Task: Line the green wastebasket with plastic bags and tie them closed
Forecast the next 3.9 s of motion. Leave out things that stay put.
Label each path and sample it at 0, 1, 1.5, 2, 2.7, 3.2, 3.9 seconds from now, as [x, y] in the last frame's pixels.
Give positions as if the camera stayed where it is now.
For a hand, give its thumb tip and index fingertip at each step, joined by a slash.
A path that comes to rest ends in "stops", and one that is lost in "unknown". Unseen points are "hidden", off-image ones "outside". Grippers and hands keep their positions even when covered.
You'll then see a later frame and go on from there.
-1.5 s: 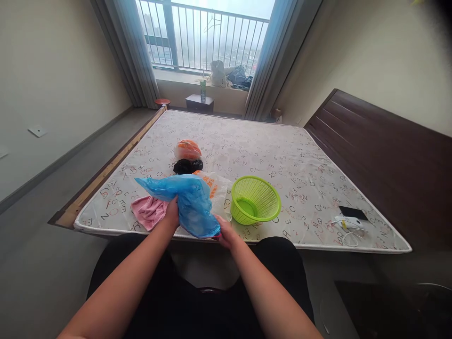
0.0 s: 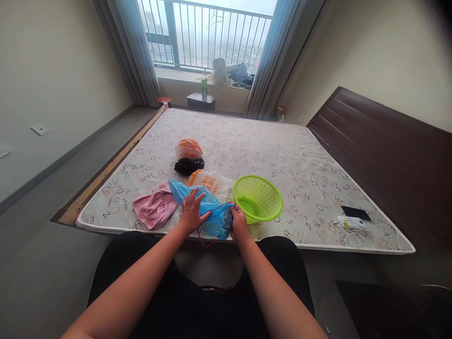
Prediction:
blue drawstring plastic bag: [210, 213] [218, 213] [229, 214] [258, 198] [263, 211] [255, 197] [252, 202]
left hand: [207, 211]/[204, 195] [221, 220]/[219, 202] [206, 196]/[190, 181] [242, 189]/[244, 174] [248, 208]/[247, 207] [229, 176]/[231, 170] [228, 192]/[226, 192]
right hand: [231, 205]/[228, 205] [227, 215]/[225, 214] [256, 216]/[259, 223] [292, 198]/[286, 199] [288, 201]/[285, 200] [286, 204]/[285, 202] [284, 208]/[286, 207]

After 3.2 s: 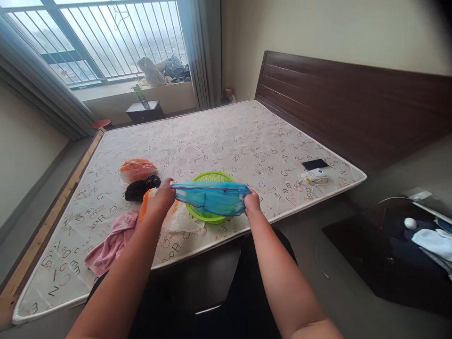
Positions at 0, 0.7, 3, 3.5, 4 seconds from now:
blue drawstring plastic bag: [211, 198] [213, 203] [188, 240] [195, 245] [192, 241]
green plastic wastebasket: [212, 196] [212, 196] [187, 238] [195, 242] [191, 240]
left hand: [176, 189]/[176, 181] [185, 205]/[185, 205] [168, 225]/[169, 218] [170, 231]/[175, 219] [169, 237]/[175, 218]
right hand: [243, 192]/[243, 189] [244, 196]/[245, 194] [205, 207]/[202, 201] unknown

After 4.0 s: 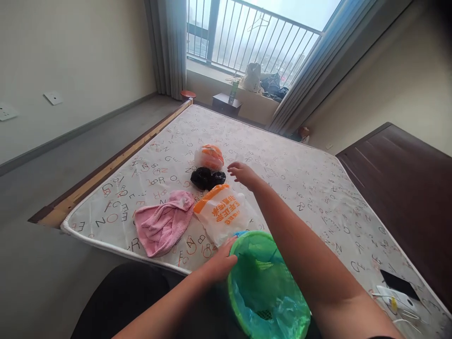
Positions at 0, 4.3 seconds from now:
right hand: [230, 169]/[226, 169] outside/[319, 324]

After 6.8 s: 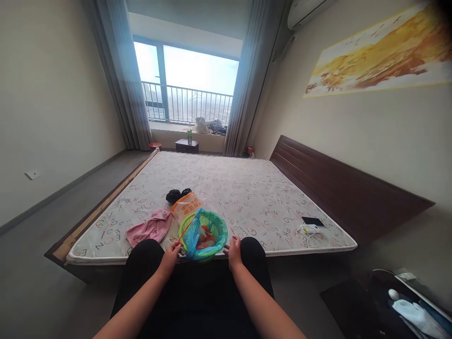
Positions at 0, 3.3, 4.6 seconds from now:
blue drawstring plastic bag: [203, 235] [210, 240] [212, 241]
left hand: [184, 243]/[183, 246] [191, 255]/[186, 253] [191, 254]/[186, 252]

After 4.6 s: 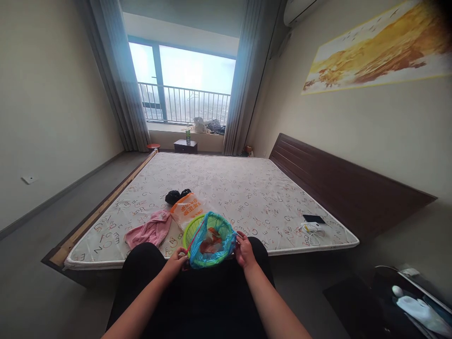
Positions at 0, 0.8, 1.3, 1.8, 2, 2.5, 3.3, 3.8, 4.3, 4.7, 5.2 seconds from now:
blue drawstring plastic bag: [212, 242] [211, 247] [211, 248] [215, 253] [215, 252] [209, 253] [218, 249] [218, 249] [219, 250] [217, 247] [220, 253]
right hand: [235, 234]/[238, 233] [231, 237]/[235, 235] [229, 238]/[231, 237] [240, 239]/[243, 239] [241, 237]/[245, 236] [211, 252]/[211, 248] [259, 228]/[261, 228] [249, 228]/[249, 229] [234, 233]/[235, 227] [232, 235]/[232, 227] [223, 244]/[225, 238]

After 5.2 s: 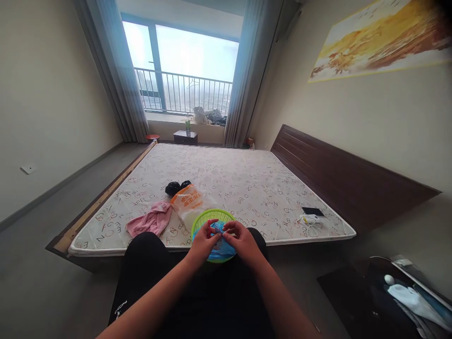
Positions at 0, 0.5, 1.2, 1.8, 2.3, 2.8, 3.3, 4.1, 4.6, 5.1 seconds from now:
left hand: [223, 233]/[218, 221] [223, 234]/[218, 222] [221, 234]/[217, 225] [219, 235]/[214, 227] [217, 233]/[215, 224] [222, 239]/[219, 255] [225, 241]/[220, 251] [226, 244]/[225, 236] [226, 255]/[233, 258] [228, 254]/[231, 250]
right hand: [223, 234]/[224, 228] [226, 231]/[227, 229] [228, 229]/[226, 226] [256, 217]/[263, 202] [231, 228]/[235, 208] [220, 241]/[218, 238] [222, 245]/[218, 234] [231, 230]/[232, 227] [232, 229]/[232, 228] [232, 225]/[230, 227]

